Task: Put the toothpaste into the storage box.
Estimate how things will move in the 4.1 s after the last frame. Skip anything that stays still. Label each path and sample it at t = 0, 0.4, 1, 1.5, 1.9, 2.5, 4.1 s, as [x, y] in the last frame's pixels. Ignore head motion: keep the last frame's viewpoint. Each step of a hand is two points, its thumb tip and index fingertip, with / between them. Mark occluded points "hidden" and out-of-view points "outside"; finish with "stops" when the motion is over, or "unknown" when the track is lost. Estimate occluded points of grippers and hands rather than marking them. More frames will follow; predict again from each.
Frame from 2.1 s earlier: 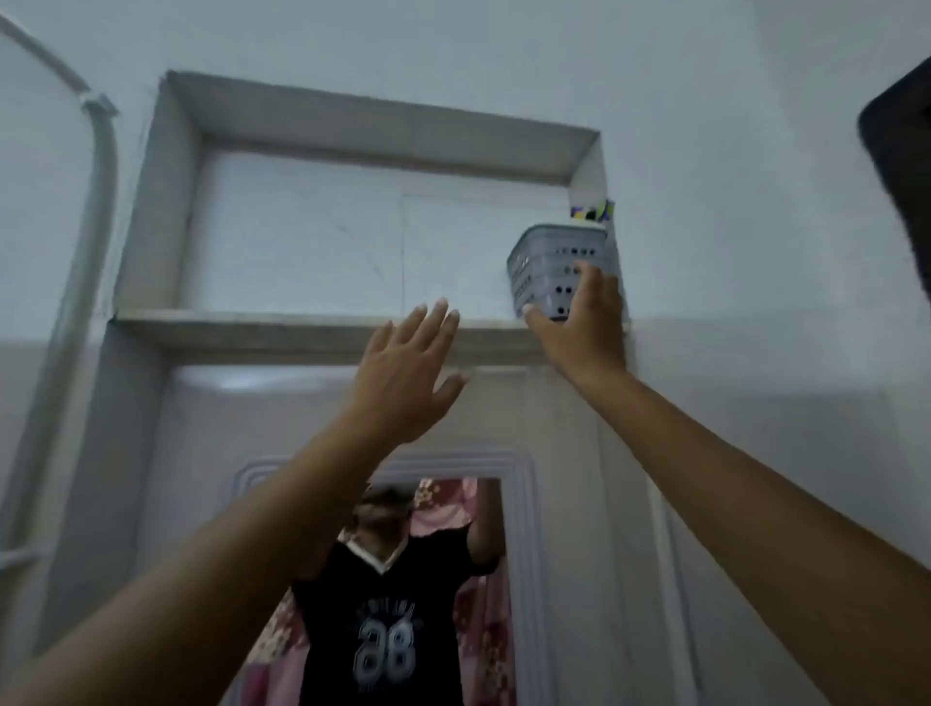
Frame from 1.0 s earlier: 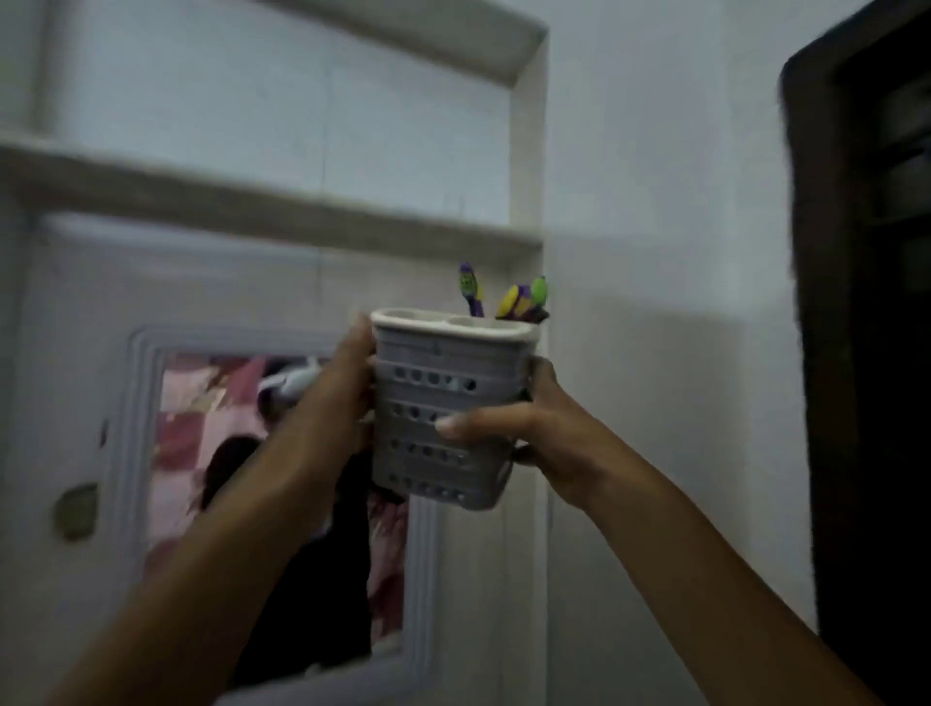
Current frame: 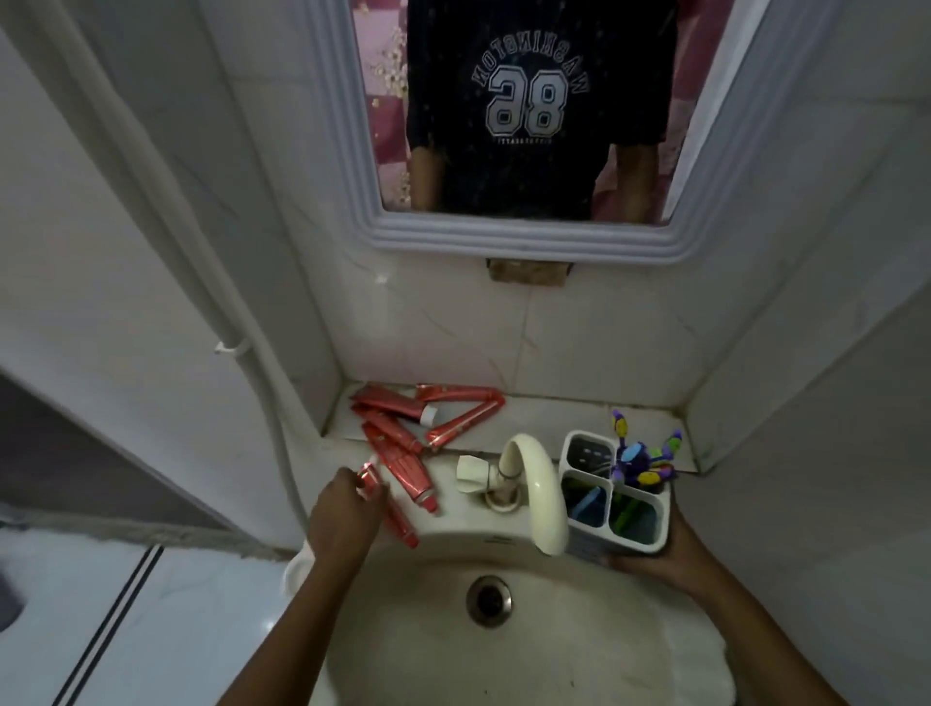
large red toothpaste tube: [402, 466] [418, 471] [537, 352] [582, 447] stops
red toothpaste tube with white cap: [394, 403] [394, 403] [394, 403] [394, 403] [429, 395] [493, 381] hidden
slim red toothpaste tube: [393, 512] [393, 512] [393, 512] [393, 512] [393, 512] [393, 512] [548, 365]
left hand: [384, 479]/[366, 490] [395, 442]/[396, 457] [536, 348]/[542, 355] [568, 433]/[573, 427] [424, 424]/[430, 396] [477, 399]/[501, 367] [553, 374]/[550, 349]
right hand: [617, 575]/[628, 486] [614, 568]/[620, 485] [607, 562]/[628, 469] [601, 560]/[631, 467] [600, 555]/[635, 459] [602, 561]/[637, 465] [598, 556]/[616, 478]

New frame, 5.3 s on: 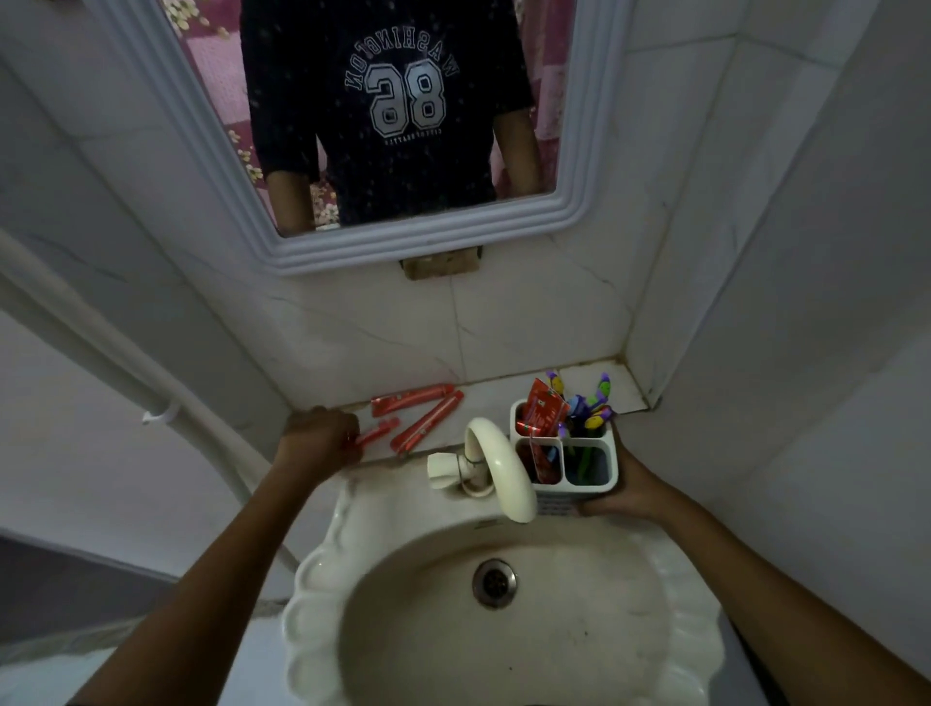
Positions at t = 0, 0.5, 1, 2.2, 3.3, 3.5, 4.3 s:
slim red toothpaste tube: [367, 435] [527, 407] hidden hidden hidden hidden hidden
slim red toothpaste tube: [428, 421] hidden hidden [423, 423] [508, 422] [507, 416] [520, 446]
left hand: [358, 448]/[350, 437] [530, 409]/[529, 391] [539, 430]/[531, 404] [394, 414]/[398, 411] [534, 374]/[529, 368] [527, 375]/[522, 364] [520, 401]/[518, 398]

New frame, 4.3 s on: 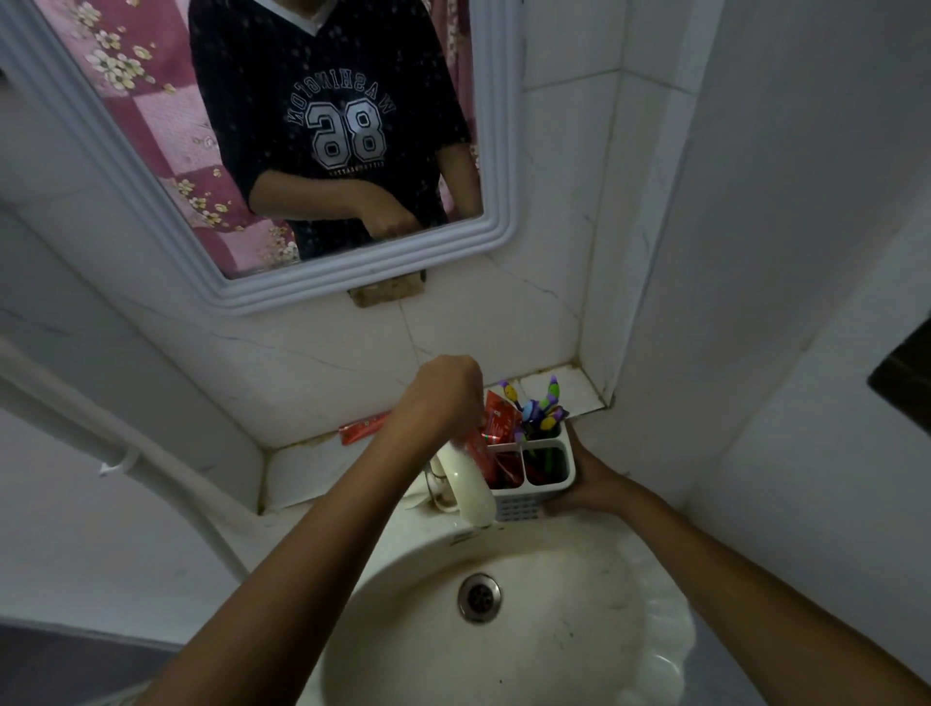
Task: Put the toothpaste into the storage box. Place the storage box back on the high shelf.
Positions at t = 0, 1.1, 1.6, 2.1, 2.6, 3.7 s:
gray perforated storage box: [524, 463] [524, 463] [519, 467] [533, 458] [618, 102] hidden
large red toothpaste tube: [499, 418] [500, 422] [507, 411] [514, 400] outside hidden
slim red toothpaste tube: [368, 426] [385, 435] [519, 446] hidden hidden hidden
left hand: [473, 411]/[472, 409] [403, 429]/[378, 447] [533, 447]/[509, 430] [474, 390]/[467, 385] [517, 75]/outside unknown
right hand: [542, 507]/[547, 409] [541, 513]/[549, 413] [537, 513]/[548, 419] [540, 517]/[568, 430] [598, 150]/[687, 1] unknown

